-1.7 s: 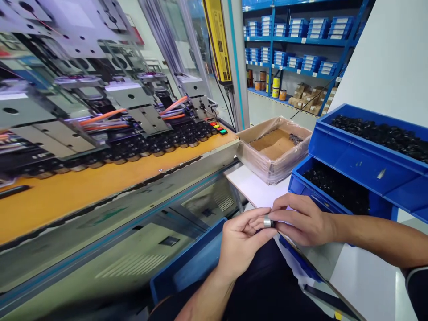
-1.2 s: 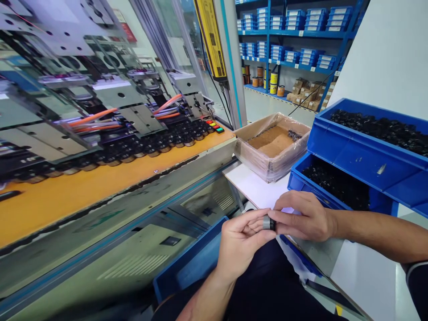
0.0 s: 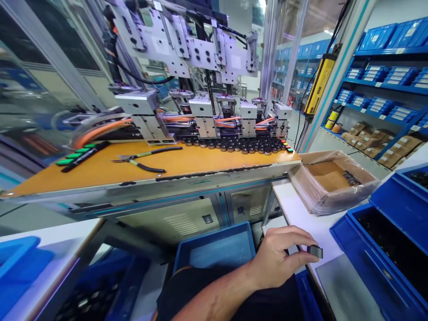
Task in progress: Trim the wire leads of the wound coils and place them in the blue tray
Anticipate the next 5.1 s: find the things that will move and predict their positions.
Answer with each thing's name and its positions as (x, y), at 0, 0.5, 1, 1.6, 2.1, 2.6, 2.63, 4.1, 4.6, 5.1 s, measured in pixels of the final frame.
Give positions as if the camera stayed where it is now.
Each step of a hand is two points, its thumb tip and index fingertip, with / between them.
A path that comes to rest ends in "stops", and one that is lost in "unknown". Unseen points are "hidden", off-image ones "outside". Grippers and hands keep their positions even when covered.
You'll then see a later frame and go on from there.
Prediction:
silver and black stator core: (315, 251) (309, 239) (304, 230) (336, 246) (338, 253) (347, 258) (346, 258) (127, 254) (225, 155) (229, 141)
left hand: (321, 262)/(324, 249) (321, 260)/(314, 234) (314, 243)/(308, 222) (342, 262)/(335, 238) (344, 273)/(339, 243) (354, 277)/(346, 249) (354, 277)/(346, 248) (126, 260)/(138, 238) unknown

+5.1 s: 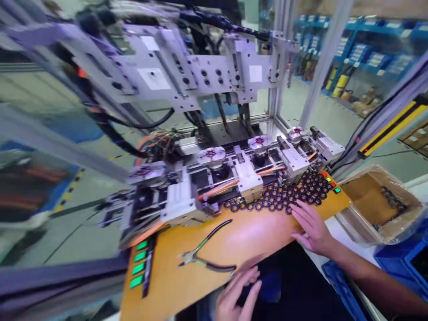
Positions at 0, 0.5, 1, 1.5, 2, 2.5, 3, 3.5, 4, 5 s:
wire cutters with black and green handles: (199, 254) (199, 254) (209, 250) (246, 252) (263, 234) (272, 236) (273, 232) (252, 247) (242, 267) (113, 147)
left hand: (258, 286)/(257, 272) (230, 306)/(239, 305) (229, 302)/(238, 293) (253, 270)/(268, 277) (260, 276)/(274, 283) (232, 258)/(221, 243) (230, 279)/(219, 262) (223, 315)/(225, 318) outside (201, 260)/(207, 268)
right hand: (290, 235)/(289, 215) (224, 271)/(211, 239) (232, 252)/(220, 241) (265, 268)/(260, 246) (278, 256)/(284, 278) (284, 248)/(290, 268) (285, 249)/(291, 270) (267, 267)/(277, 282) (262, 288)/(248, 266) (76, 164)/(108, 164)

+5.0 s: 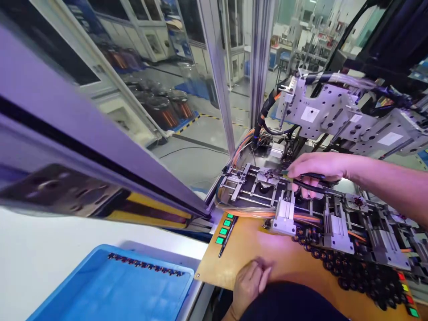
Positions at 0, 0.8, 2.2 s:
wire cutters with black and green handles: (302, 181) (291, 180) (349, 195)
left hand: (265, 265)/(265, 275) (266, 268)/(267, 268) (267, 270)/(262, 284)
right hand: (282, 182)/(291, 187) (272, 178)/(276, 185) (331, 193)/(340, 201)

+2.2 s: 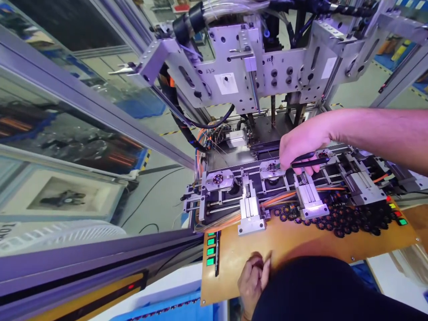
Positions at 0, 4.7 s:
left hand: (265, 262)/(264, 276) (260, 259)/(262, 251)

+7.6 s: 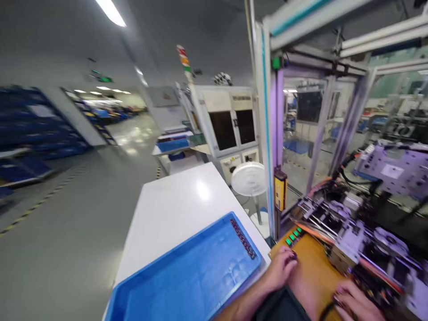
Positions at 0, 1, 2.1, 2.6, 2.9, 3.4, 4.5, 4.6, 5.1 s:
wire cutters with black and green handles: (329, 309) (347, 298) stops
copper-wound stator coil: hidden (401, 237) hidden hidden (304, 274) stops
copper-wound stator coil: hidden outside hidden (319, 290) (316, 288) stops
silver and black stator core: hidden hidden hidden hidden hidden (338, 298) (353, 213) (345, 200) (339, 202)
left hand: (301, 259)/(299, 259) (411, 252)/(413, 241) outside (308, 284)/(306, 285) (305, 282)/(302, 273) (317, 305)/(319, 289) (309, 267)/(305, 245) stops
right hand: (334, 297)/(327, 300) outside outside (318, 299)/(317, 298) (357, 299)/(357, 293) (342, 306)/(337, 304) (353, 219)/(350, 219) (346, 205)/(342, 206) (339, 205)/(337, 206)

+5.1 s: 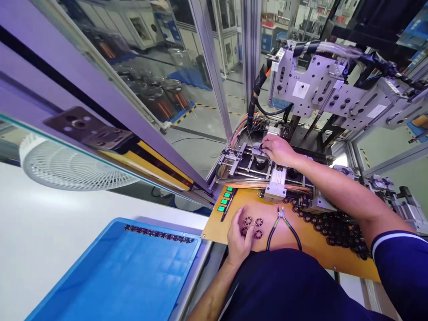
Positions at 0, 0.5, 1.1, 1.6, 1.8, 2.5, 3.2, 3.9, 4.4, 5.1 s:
silver and black stator core: hidden hidden hidden hidden (285, 202) (310, 179) (301, 158) stops
left hand: (250, 225)/(240, 209) (250, 225)/(240, 209) (250, 223)/(240, 210) (246, 226)/(237, 213) (240, 239)/(231, 223) (253, 230)/(246, 215) (243, 220)/(236, 208) (242, 220)/(234, 208) (239, 226)/(236, 213) (242, 246)/(234, 231)
right hand: (264, 149)/(261, 151) (269, 151)/(262, 152) (277, 172)/(269, 161) (279, 209)/(283, 203) (280, 211)/(281, 208) (313, 188)/(306, 189) (306, 160)/(302, 162) (316, 170)/(301, 163) (309, 164)/(299, 169) (304, 233)/(300, 226)

